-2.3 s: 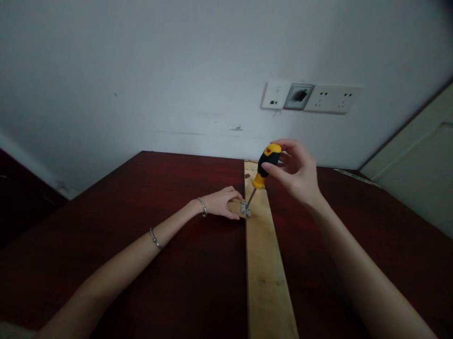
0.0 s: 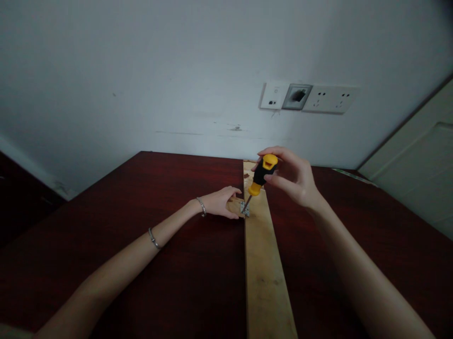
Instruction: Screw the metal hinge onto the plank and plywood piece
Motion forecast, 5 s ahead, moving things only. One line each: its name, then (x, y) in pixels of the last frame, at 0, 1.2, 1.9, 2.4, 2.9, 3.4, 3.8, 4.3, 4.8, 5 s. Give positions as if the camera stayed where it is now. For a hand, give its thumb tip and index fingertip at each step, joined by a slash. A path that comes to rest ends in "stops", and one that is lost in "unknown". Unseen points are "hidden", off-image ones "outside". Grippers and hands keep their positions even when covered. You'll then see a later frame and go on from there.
yellow and black screwdriver: (258, 181) (259, 183) (261, 178) (261, 178) (262, 176) (287, 167) (285, 192) (280, 200) stops
right hand: (264, 178)/(261, 157) (256, 174)/(259, 161) (264, 167)/(265, 154) (265, 166)/(267, 153) (270, 162)/(271, 149) (298, 140)/(298, 135) (278, 169)/(281, 170) (271, 180)/(274, 181) stops

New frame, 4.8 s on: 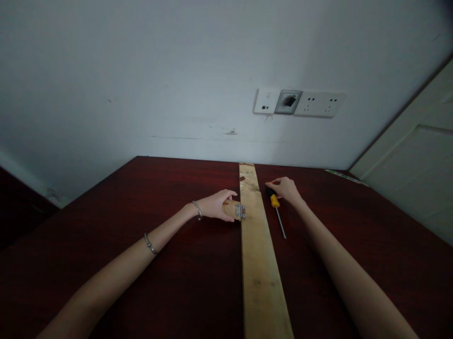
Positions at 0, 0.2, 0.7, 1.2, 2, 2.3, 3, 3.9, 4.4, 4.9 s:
right hand: (266, 184)/(270, 185) (266, 184)/(269, 185) (265, 184)/(272, 184) (275, 196)/(279, 191) (239, 234)/(265, 214) (242, 233)/(266, 209) (241, 232)/(266, 206) (243, 226)/(267, 201) stops

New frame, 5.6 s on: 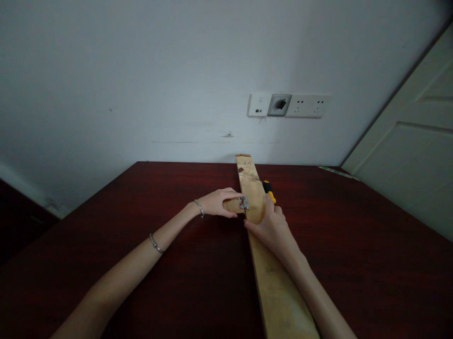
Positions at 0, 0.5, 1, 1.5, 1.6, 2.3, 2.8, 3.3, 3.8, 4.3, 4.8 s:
small plywood piece: (232, 205) (233, 206) (229, 210) (229, 211) (229, 212) stops
left hand: (236, 218)/(247, 197) (237, 220)/(244, 193) (240, 198)/(234, 193) (241, 206)/(234, 195) (241, 208)/(234, 195) (240, 211)/(234, 197) (244, 211)/(236, 197) (243, 210)/(237, 199) (243, 206)/(238, 205) stops

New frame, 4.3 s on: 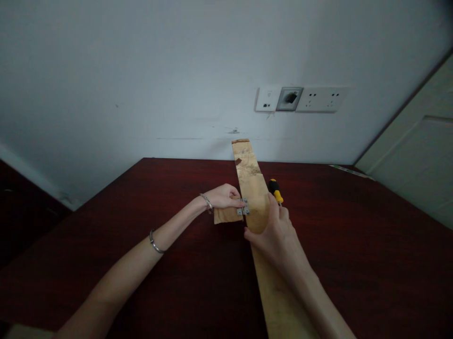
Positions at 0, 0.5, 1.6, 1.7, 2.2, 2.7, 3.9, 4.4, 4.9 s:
left hand: (248, 208)/(241, 206) (247, 206)/(242, 204) (249, 204)/(240, 200) (246, 198)/(238, 199) (247, 202)/(241, 201) (247, 203)/(241, 199) (239, 212)/(237, 201) (240, 216)/(237, 202) (240, 205)/(237, 200)

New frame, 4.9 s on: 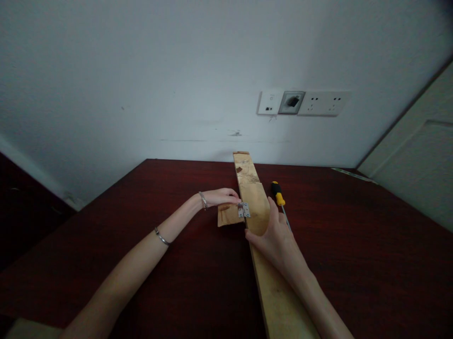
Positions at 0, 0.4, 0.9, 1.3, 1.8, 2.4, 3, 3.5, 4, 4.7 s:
left hand: (242, 206)/(239, 201) (241, 208)/(237, 200) (236, 206)/(238, 200) (235, 207)/(239, 200) (233, 210)/(238, 204) (232, 209)/(238, 203) (231, 209)/(237, 203) (244, 205)/(236, 210) (248, 206)/(235, 209) (248, 216)/(242, 211)
right hand: (250, 228)/(270, 197) (249, 228)/(270, 198) (245, 227)/(273, 201) (247, 226)/(271, 201) (248, 230)/(269, 204) (247, 231)/(264, 207) (248, 231)/(266, 209) (248, 229)/(265, 204) stops

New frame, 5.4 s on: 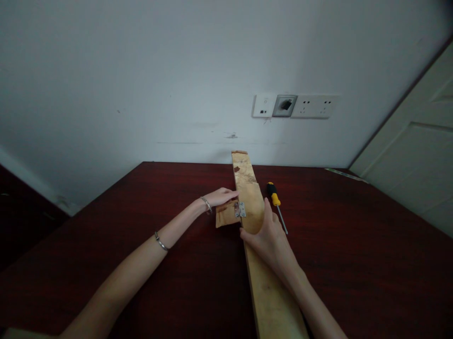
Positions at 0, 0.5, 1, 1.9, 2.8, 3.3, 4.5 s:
small plywood piece: (227, 214) (224, 216) (224, 215) (224, 215) (222, 211) (224, 203) (248, 208)

